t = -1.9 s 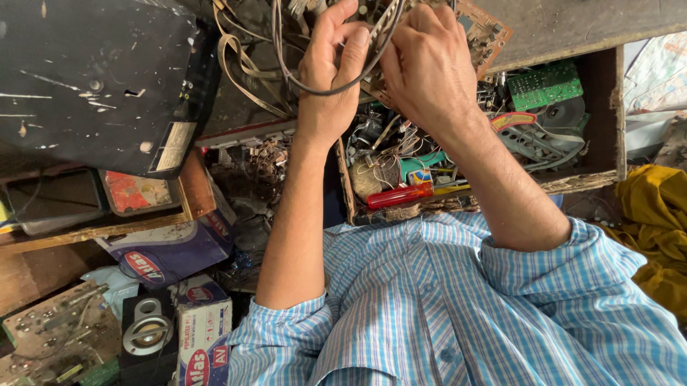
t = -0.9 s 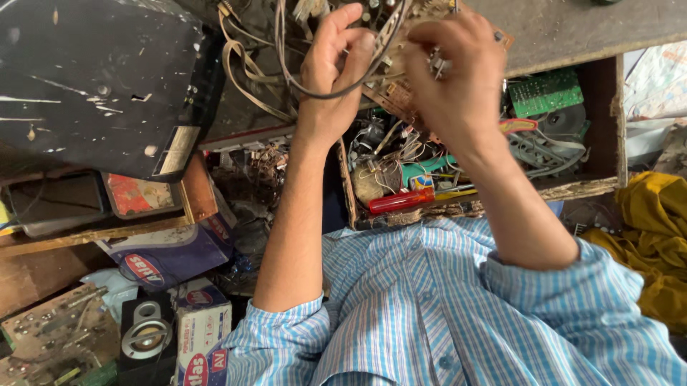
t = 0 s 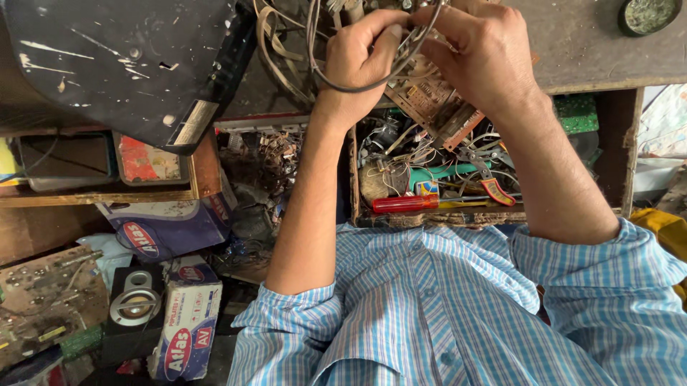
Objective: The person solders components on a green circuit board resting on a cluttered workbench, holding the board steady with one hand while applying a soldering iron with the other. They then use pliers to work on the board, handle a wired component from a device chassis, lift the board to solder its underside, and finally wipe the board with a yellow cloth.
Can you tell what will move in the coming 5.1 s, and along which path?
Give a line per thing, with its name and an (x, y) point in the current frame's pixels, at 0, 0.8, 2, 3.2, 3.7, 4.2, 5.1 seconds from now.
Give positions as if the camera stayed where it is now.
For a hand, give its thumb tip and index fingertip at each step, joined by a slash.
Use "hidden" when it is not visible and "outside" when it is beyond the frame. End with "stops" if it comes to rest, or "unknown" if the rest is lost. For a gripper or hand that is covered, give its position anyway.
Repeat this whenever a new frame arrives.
green and brown circuit board: (424, 64) (422, 59) (428, 58) (423, 30) stops
left hand: (393, 27)/(407, 16) (394, 29)/(404, 41) (405, 6)/outside (534, 117)/(543, 98) (532, 135)/(529, 105) (536, 147)/(532, 119) (531, 146)/(531, 116)
right hand: (427, 48)/(420, 20) (431, 42)/(429, 19) (452, 33)/(461, 3) (599, 148)/(605, 129) (558, 139)/(561, 121) (545, 144)/(543, 135) (535, 147)/(537, 139)

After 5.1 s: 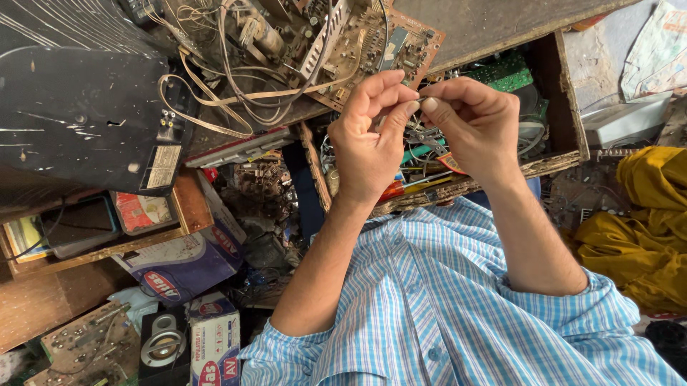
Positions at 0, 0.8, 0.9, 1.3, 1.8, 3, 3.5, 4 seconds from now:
tiny electronic component: (420, 100) (424, 101) (424, 100) (417, 98) (390, 16) hidden hidden hidden
left hand: (413, 102)/(399, 74) (414, 101)/(395, 70) (415, 101)/(395, 70) (409, 98)/(388, 69) (376, 22)/outside (285, 56)/(216, 14) (220, 131)/(195, 121) (272, 94)/(273, 86)
right hand: (427, 103)/(427, 96) (428, 105)/(430, 93) (429, 105)/(430, 94) (422, 101)/(423, 97) (399, 4)/(407, 35) outside unknown

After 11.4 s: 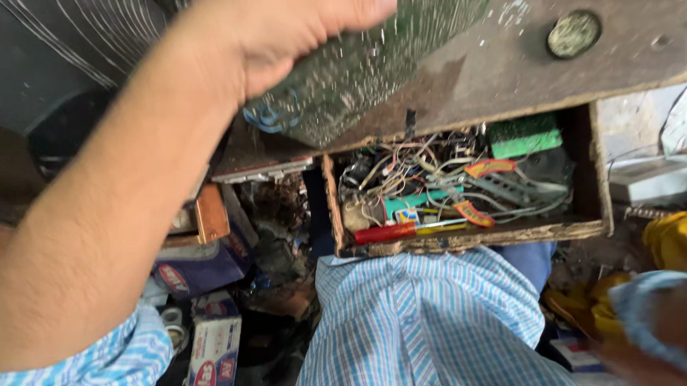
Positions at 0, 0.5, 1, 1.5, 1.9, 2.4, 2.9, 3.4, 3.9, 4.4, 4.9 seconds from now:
green and brown circuit board: (360, 59) (336, 102) (314, 141) (280, 122) (339, 102) (314, 116) (328, 111) (325, 104) (331, 102) stops
yellow-handled soldering iron: hidden hidden hidden hidden hidden hidden (597, 152) (556, 98) (425, 179) (390, 177) (388, 175)
wooden tool drawer: (467, 184) (467, 184) (434, 203) (381, 164) (395, 158) stops
right hand: (542, 378)/(545, 359) outside (435, 265)/(442, 256) (401, 186)/(400, 178) (373, 141)/(375, 141) (428, 167)/(421, 179) (585, 188)/(609, 166) (577, 131)/(594, 103) (454, 221)/(461, 188) (415, 220)/(413, 193) (414, 218)/(411, 193)

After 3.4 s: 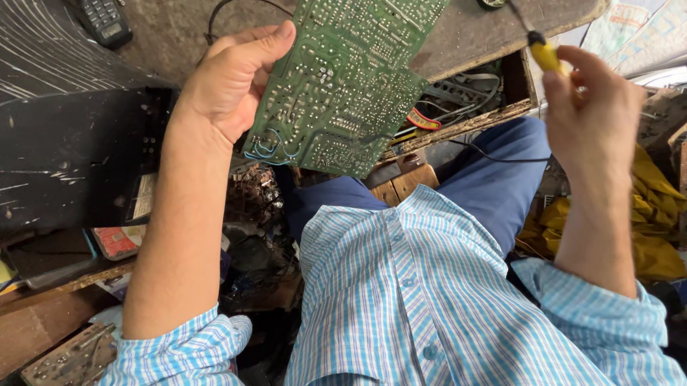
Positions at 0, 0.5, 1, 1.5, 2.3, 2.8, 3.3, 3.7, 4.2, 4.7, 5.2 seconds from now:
green and brown circuit board: (343, 80) (351, 78) (353, 84) (353, 82) (339, 89) (332, 91) (343, 103) stops
yellow-handled soldering iron: (540, 48) (452, 135) (418, 139) (414, 138) (404, 143) (384, 156) (395, 161) (388, 162) stops
left hand: (283, 31)/(299, 38) (298, 26)/(313, 34) (294, 29)/(317, 44) (294, 31)/(313, 44) (282, 37)/(306, 45) (269, 42)/(289, 47) (280, 53)/(300, 54) (270, 48)/(298, 54) stops
right hand: (562, 74)/(571, 48) (483, 166)/(488, 136) (445, 174)/(444, 149) (442, 173)/(441, 150) (433, 176)/(426, 156) (408, 191)/(403, 169) (419, 200)/(415, 174) (409, 201)/(411, 174) stops

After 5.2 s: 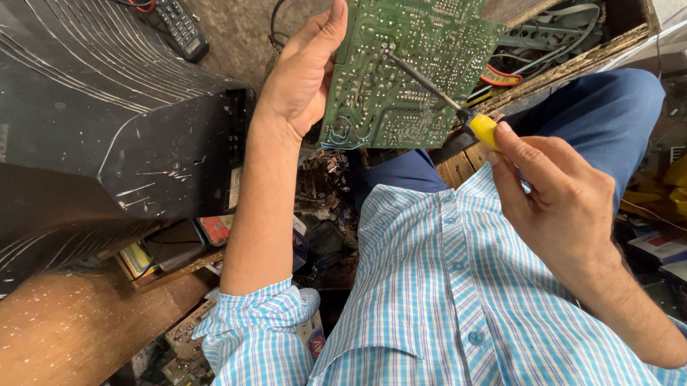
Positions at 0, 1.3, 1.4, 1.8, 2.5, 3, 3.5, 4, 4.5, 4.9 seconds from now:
green and brown circuit board: (410, 59) (415, 42) (415, 41) (415, 42) (412, 44) (414, 39) (414, 45) stops
yellow-handled soldering iron: (467, 117) (468, 114) (468, 113) (469, 112) (584, 78) (623, 33) (484, 110) (479, 109) (465, 111) (463, 113)
right hand: (494, 158)/(498, 127) (502, 156)/(497, 128) (501, 154)/(497, 126) (504, 157)/(499, 125) (602, 134)/(622, 98) (621, 88)/(648, 62) (510, 149)/(514, 120) (507, 144)/(512, 115) (495, 135)/(486, 116) (491, 136)/(481, 118)

